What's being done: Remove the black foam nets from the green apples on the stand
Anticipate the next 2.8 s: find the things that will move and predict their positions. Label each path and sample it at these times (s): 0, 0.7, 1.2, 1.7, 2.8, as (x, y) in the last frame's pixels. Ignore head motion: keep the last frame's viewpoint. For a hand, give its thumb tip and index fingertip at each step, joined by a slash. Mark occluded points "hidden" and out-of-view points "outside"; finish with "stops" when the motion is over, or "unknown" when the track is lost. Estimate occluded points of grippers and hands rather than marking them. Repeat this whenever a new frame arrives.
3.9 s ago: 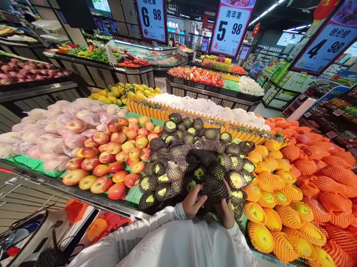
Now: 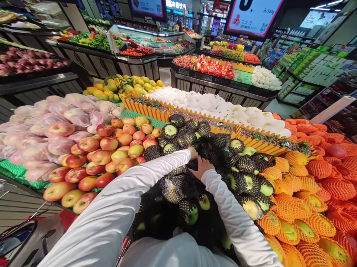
green apple: hidden (191, 158) (177, 136) (167, 178) (206, 217)
black foam net: (193, 165) (198, 166) (198, 165) (220, 176) (269, 256)
left hand: (191, 162)/(198, 158) (187, 162)/(192, 154) (179, 147)/(175, 128) (170, 191)/(162, 166) (208, 228)/(209, 202)
right hand: (189, 169)/(198, 157) (196, 174)/(204, 162) (197, 173)/(204, 160) (216, 172)/(218, 168) (252, 257)/(272, 238)

